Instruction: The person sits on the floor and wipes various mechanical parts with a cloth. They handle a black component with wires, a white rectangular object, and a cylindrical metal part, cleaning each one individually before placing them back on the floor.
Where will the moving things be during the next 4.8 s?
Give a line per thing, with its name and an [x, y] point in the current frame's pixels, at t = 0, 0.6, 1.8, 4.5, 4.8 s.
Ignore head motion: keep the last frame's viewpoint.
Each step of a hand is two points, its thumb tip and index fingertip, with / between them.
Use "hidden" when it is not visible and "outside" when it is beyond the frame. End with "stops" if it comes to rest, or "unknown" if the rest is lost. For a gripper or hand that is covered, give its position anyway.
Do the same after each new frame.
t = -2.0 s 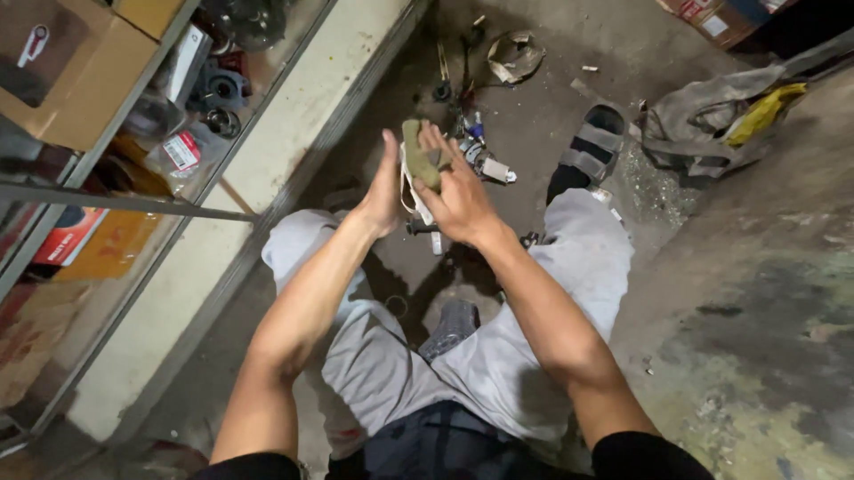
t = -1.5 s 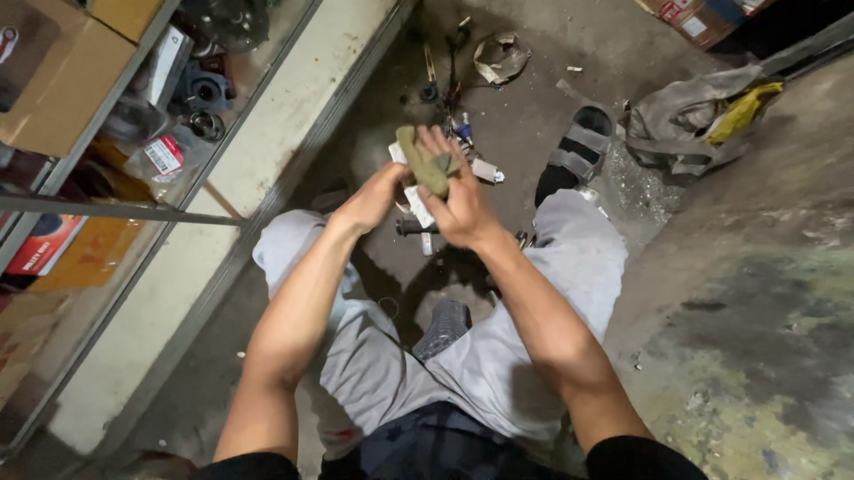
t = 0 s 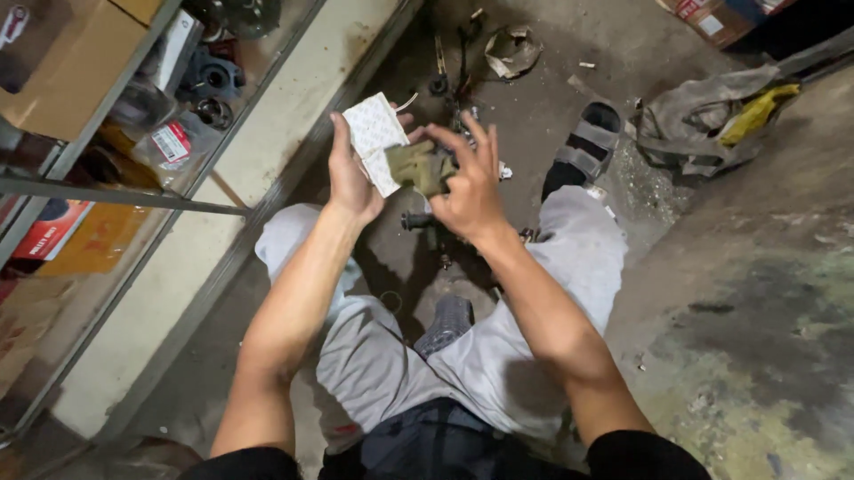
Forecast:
white rectangular LED panel with wires: [378, 141] [374, 139] [408, 143] [414, 167] [403, 175]
olive green cloth: [420, 168] [404, 206] [463, 130] [440, 129] [430, 136]
left hand: [327, 118]/[393, 107] [330, 116]/[387, 110] [410, 157]/[408, 125] [393, 148]/[394, 134] [392, 151]/[393, 141]
right hand: [431, 193]/[424, 178] [420, 219]/[397, 195] [452, 137]/[472, 109] [429, 123]/[424, 96] [460, 106]/[417, 106]

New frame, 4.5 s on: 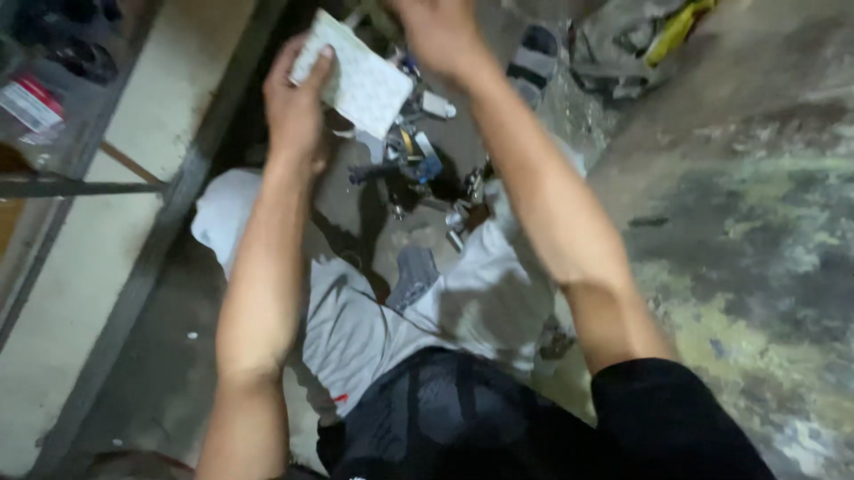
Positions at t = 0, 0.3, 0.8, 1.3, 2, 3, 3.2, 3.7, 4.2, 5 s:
white rectangular LED panel with wires: [356, 77] [346, 87] [339, 95] [320, 91] [322, 95] [324, 86] [334, 88] [323, 92] [319, 89] [291, 76]
olive green cloth: [378, 16] [367, 30] [356, 73] [419, 24] [411, 35] [378, 57] [391, 59] [355, 91] [393, 49] [391, 65]
left hand: [328, 55]/[326, 39] [328, 57]/[327, 47] [334, 70]/[328, 62] [302, 60]/[294, 51] [307, 67]/[302, 55] [313, 60]/[307, 51] [316, 62]/[309, 54] [311, 59]/[302, 55] [297, 57]/[290, 53] [262, 46]/[255, 41]
right hand: [365, 3]/outside outside [349, 72]/[345, 59] [403, 33]/[404, 27] [398, 44]/[396, 16] [381, 71]/[373, 45] [388, 59]/[390, 45] [359, 98]/[351, 78] [387, 47]/[378, 38] [386, 53]/[381, 50]

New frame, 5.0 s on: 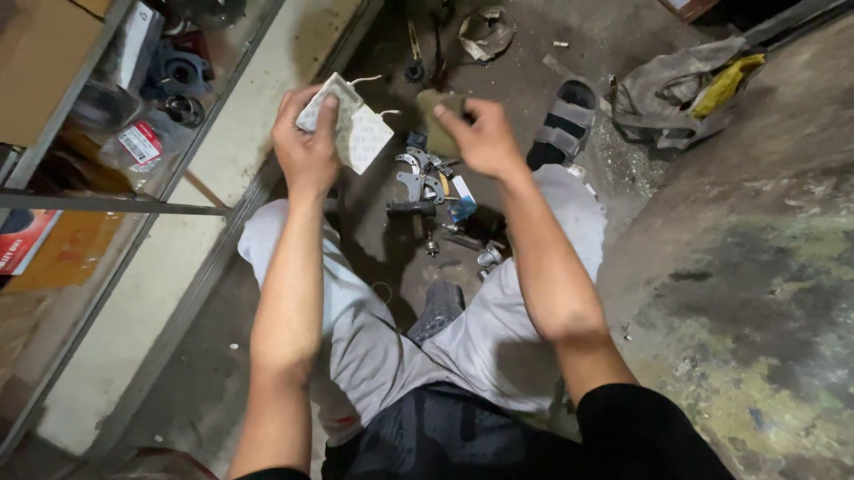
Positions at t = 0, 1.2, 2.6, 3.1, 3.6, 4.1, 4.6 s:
white rectangular LED panel with wires: [351, 124] [370, 120] [401, 127] [395, 111] [391, 120] [376, 113] [377, 139]
olive green cloth: [442, 120] [406, 137] [453, 115] [424, 120] [416, 131] [418, 117] [441, 117]
left hand: [330, 98]/[324, 92] [357, 102]/[353, 94] [389, 135]/[384, 124] [386, 122]/[383, 103] [380, 131]/[379, 112] [358, 113]/[354, 101] [355, 109]/[361, 108]
right hand: [438, 110]/[434, 106] [386, 135]/[399, 121] [447, 99]/[444, 67] [416, 116]/[417, 95] [415, 125]/[411, 108] [427, 105]/[430, 90] [442, 104]/[440, 85]

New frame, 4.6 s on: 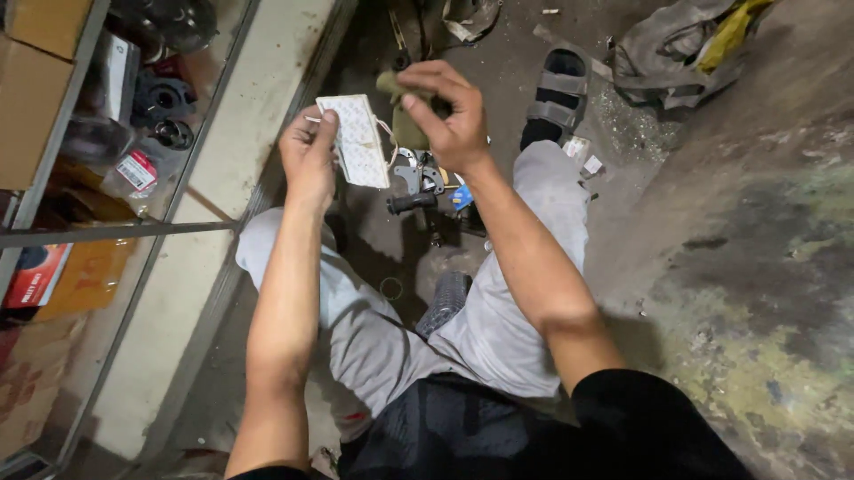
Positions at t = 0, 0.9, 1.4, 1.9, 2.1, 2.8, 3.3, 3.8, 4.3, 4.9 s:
white rectangular LED panel with wires: [356, 140] [372, 152] [375, 158] [369, 145] [370, 144] [368, 129] [363, 130] [355, 129] [353, 133] [362, 137]
olive green cloth: [408, 111] [416, 140] [420, 134] [426, 161] [423, 164] [407, 120] [408, 115] [403, 108] [419, 108] [398, 143]
left hand: [330, 113]/[336, 111] [361, 118]/[376, 120] [372, 127]/[386, 132] [355, 115]/[371, 117] [353, 113]/[368, 114] [348, 107]/[345, 106] [342, 109]/[338, 109] [326, 110]/[327, 113] [320, 107]/[333, 105] [340, 107]/[356, 106]
right hand: [407, 98]/[402, 79] [404, 131]/[401, 119] [411, 107]/[411, 102] [404, 136]/[407, 127] [401, 145]/[407, 137] [414, 111]/[412, 94] [393, 124]/[399, 106] [402, 107]/[399, 96] [433, 92]/[415, 101] [401, 143]/[380, 127]

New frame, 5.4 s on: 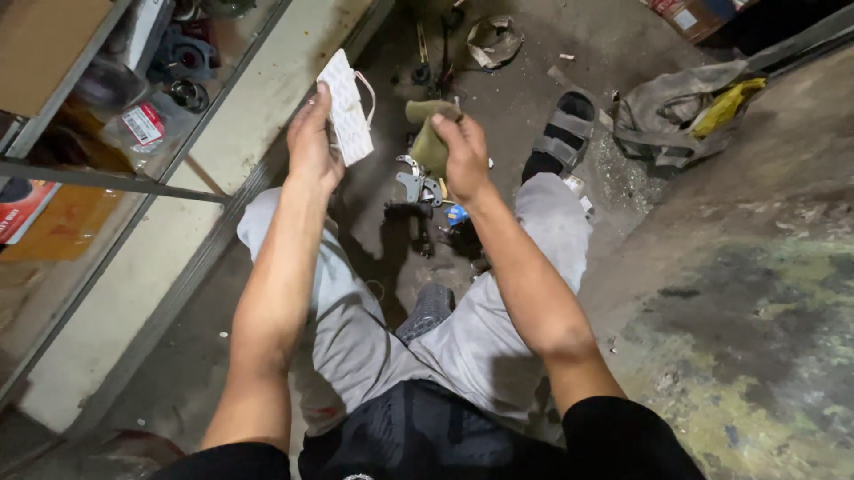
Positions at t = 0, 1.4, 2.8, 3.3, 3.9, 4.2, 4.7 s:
white rectangular LED panel with wires: [346, 107] [385, 100] [388, 112] [381, 110] [383, 126] [385, 130] [390, 139]
olive green cloth: [431, 135] [430, 123] [420, 132] [439, 140] [395, 182] [430, 148] [415, 151]
left hand: [321, 87]/[339, 86] [356, 102]/[371, 98] [372, 115]/[369, 110] [355, 103]/[360, 86] [330, 97]/[393, 93] [338, 98]/[391, 91] [347, 111]/[378, 99]
right hand: [434, 123]/[416, 115] [409, 127]/[430, 98] [412, 144]/[411, 122] [410, 140]/[424, 122] [402, 182]/[389, 162] [413, 151]/[416, 128] [404, 156]/[409, 136]

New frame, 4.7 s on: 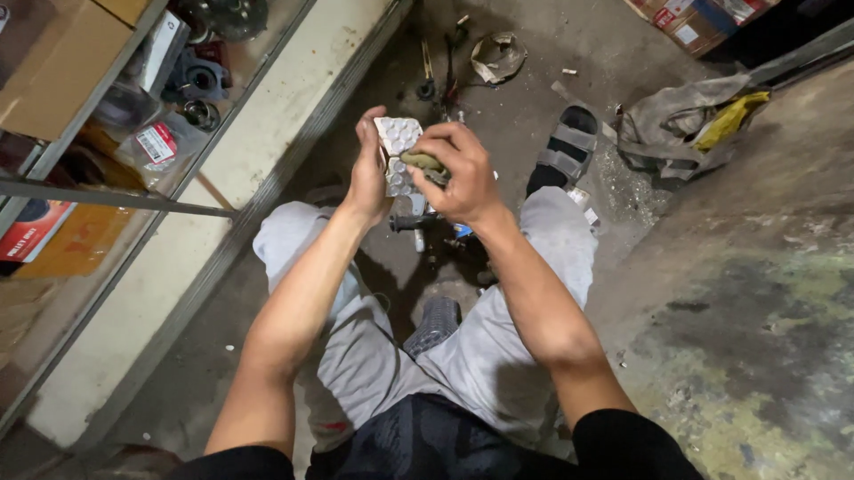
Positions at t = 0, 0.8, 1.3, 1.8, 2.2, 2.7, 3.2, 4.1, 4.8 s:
white rectangular LED panel with wires: [399, 151] [390, 142] [378, 138] [375, 130] [367, 128] [377, 131] [370, 138] [402, 142] [422, 162]
olive green cloth: [424, 163] [417, 168] [406, 186] [413, 164] [406, 179] [424, 158] [455, 153] [451, 153] [462, 145]
left hand: [358, 124]/[387, 111] [346, 120]/[381, 114] [327, 119]/[363, 108] [339, 127]/[351, 105] [326, 126]/[337, 103] [338, 128]/[350, 107] [312, 119]/[351, 101] [372, 143]/[393, 113] [396, 154]/[424, 133]
right hand: [414, 167]/[419, 148] [402, 171]/[413, 154] [404, 205]/[396, 178] [401, 168]/[403, 149] [397, 185]/[398, 170] [409, 156]/[417, 148] [439, 148]/[445, 141] [442, 156]/[445, 140] [452, 145]/[457, 132]

